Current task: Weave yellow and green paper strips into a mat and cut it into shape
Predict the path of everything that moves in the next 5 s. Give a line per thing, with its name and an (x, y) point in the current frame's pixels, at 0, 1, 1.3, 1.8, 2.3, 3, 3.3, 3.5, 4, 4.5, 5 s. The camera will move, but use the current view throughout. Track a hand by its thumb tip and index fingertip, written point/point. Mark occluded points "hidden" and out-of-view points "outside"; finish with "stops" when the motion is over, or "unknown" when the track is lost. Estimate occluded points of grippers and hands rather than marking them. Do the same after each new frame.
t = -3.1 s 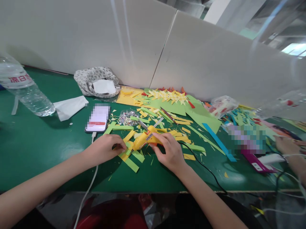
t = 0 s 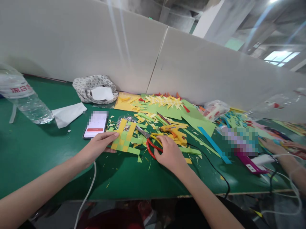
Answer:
red and yellow handled scissors: (149, 137) (158, 133) (144, 143) (164, 129) (141, 147) (140, 149) (141, 150) (141, 150) (142, 150) (141, 149) (141, 152)
woven yellow and green paper mat: (123, 139) (129, 143) (129, 144) (131, 147) (131, 146) (132, 149) (132, 150) stops
left hand: (120, 133)/(122, 135) (123, 139)/(119, 139) (123, 139)/(119, 140) (125, 144)/(121, 145) (126, 142)/(125, 141) (127, 148)/(128, 144) (128, 147)/(127, 145) (128, 147)/(127, 146) (130, 145)/(129, 145) (126, 142)/(126, 142) (127, 144)/(128, 144)
right hand: (157, 148)/(156, 138) (154, 139)/(163, 132) (143, 149)/(152, 139) (158, 134)/(167, 129) (140, 154)/(147, 143) (139, 157)/(146, 144) (138, 158)/(147, 147) (138, 160)/(148, 149) (139, 160)/(149, 151) (133, 166)/(147, 151) (133, 168)/(149, 155)

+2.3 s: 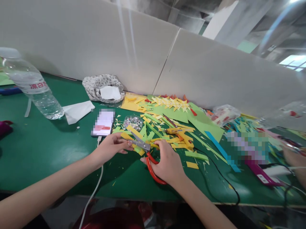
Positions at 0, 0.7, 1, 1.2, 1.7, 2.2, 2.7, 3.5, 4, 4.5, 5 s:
woven yellow and green paper mat: (138, 146) (139, 150) (139, 151) (139, 150) (140, 151) (139, 150) (139, 152) stops
left hand: (133, 142)/(132, 141) (134, 148)/(135, 144) (135, 148)/(134, 146) (136, 147)/(134, 147) (138, 145)/(136, 145) (133, 143)/(133, 142) (135, 145)/(135, 145) (134, 144)/(133, 147) stops
right hand: (146, 155)/(154, 145) (145, 158)/(153, 146) (145, 159)/(154, 148) (145, 161)/(154, 151) (145, 161)/(156, 153) (140, 167)/(153, 153) (139, 169)/(156, 157) (144, 167)/(152, 154) (143, 168)/(152, 155) stops

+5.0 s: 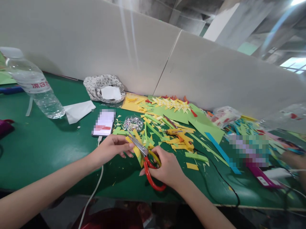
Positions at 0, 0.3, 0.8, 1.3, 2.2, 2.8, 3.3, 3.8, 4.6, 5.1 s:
red and yellow handled scissors: (146, 153) (146, 153) (146, 154) (154, 145) (145, 151) (145, 152) (145, 153) (146, 154) (160, 144) (157, 145)
woven yellow and green paper mat: (139, 154) (139, 156) (139, 157) (133, 143) (137, 158) (136, 159) (135, 160) (135, 162) (134, 154) (128, 151)
left hand: (136, 144)/(135, 149) (136, 147)/(135, 151) (136, 149)/(136, 153) (131, 139)/(127, 138) (135, 144)/(132, 147) (134, 142)/(135, 148) (134, 142)/(134, 149) (135, 143)/(134, 150) (133, 137)/(129, 143) (133, 144)/(130, 137)
right hand: (144, 167)/(152, 158) (144, 166)/(152, 157) (144, 166)/(153, 159) (150, 156)/(157, 145) (143, 165)/(149, 151) (143, 165)/(149, 152) (142, 166)/(150, 155) (143, 168)/(152, 160) (153, 152)/(160, 149) (151, 154)/(158, 148)

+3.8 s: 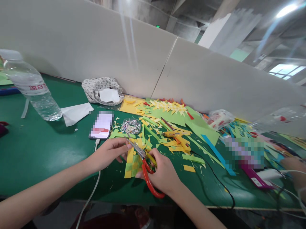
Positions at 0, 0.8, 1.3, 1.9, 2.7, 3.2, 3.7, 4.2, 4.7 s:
red and yellow handled scissors: (144, 156) (158, 146) (154, 148) (157, 144) (143, 155) (143, 155) (144, 155) (143, 155) (157, 143)
woven yellow and green paper mat: (132, 164) (131, 156) (126, 154) (130, 158) (136, 154) (136, 156) (136, 156) (136, 155) (121, 152)
left hand: (133, 145)/(131, 153) (130, 140)/(127, 146) (131, 146)/(128, 139) (129, 146)/(126, 149) (130, 143)/(128, 144) (132, 145)/(129, 145) (132, 146)/(129, 147) (132, 144)/(130, 145) (126, 139)/(122, 137)
right hand: (140, 170)/(150, 162) (150, 154)/(158, 151) (149, 156)/(155, 151) (151, 153)/(157, 148) (139, 165)/(149, 154) (138, 165)/(149, 156) (139, 166)/(150, 159) (139, 166)/(151, 162) (150, 153)/(157, 145)

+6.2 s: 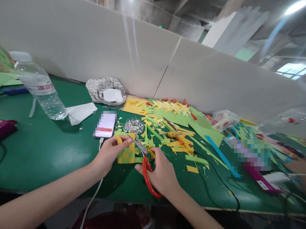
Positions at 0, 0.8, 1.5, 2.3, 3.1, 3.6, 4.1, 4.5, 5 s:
red and yellow handled scissors: (145, 153) (146, 154) (146, 154) (153, 148) (162, 142) (163, 142) (168, 142) (163, 143) (148, 153)
woven yellow and green paper mat: (127, 153) (128, 156) (128, 157) (131, 160) (133, 153) (134, 144) (144, 150) (136, 156) (138, 155)
left hand: (133, 139)/(130, 141) (135, 141)/(134, 143) (136, 144)/(134, 145) (137, 148)/(135, 144) (132, 140)/(130, 141) (130, 136)/(128, 136) (139, 155)/(143, 146) (134, 146)/(131, 145) (135, 142)/(133, 144)
right hand: (138, 164)/(149, 152) (142, 167)/(149, 159) (142, 164)/(152, 162) (144, 157)/(154, 150) (152, 149)/(161, 145) (155, 145)/(156, 147) (151, 153)/(155, 150) (150, 152)/(158, 147) (144, 163)/(151, 154)

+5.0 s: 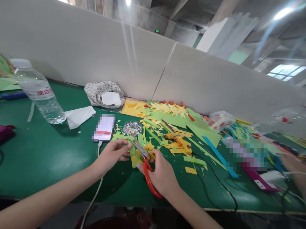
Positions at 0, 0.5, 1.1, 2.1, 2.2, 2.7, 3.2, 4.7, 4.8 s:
red and yellow handled scissors: (146, 155) (146, 156) (146, 155) (146, 158) (145, 158) (145, 159) (145, 159) (157, 148) (155, 150)
woven yellow and green paper mat: (137, 157) (138, 161) (138, 162) (136, 164) (137, 165) (136, 165) (134, 164) (133, 164) (131, 166)
left hand: (134, 144)/(132, 146) (135, 148)/(134, 150) (134, 147)/(134, 150) (135, 148)/(135, 151) (135, 147)/(134, 151) (136, 147)/(134, 153) (135, 147)/(133, 153) (136, 148)/(132, 147) (137, 152)/(133, 147)
right hand: (143, 165)/(149, 156) (142, 166)/(149, 155) (142, 167)/(149, 155) (141, 169)/(150, 162) (141, 169)/(150, 163) (142, 170)/(151, 164) (141, 169)/(152, 165) (145, 158)/(154, 153) (143, 158)/(152, 154)

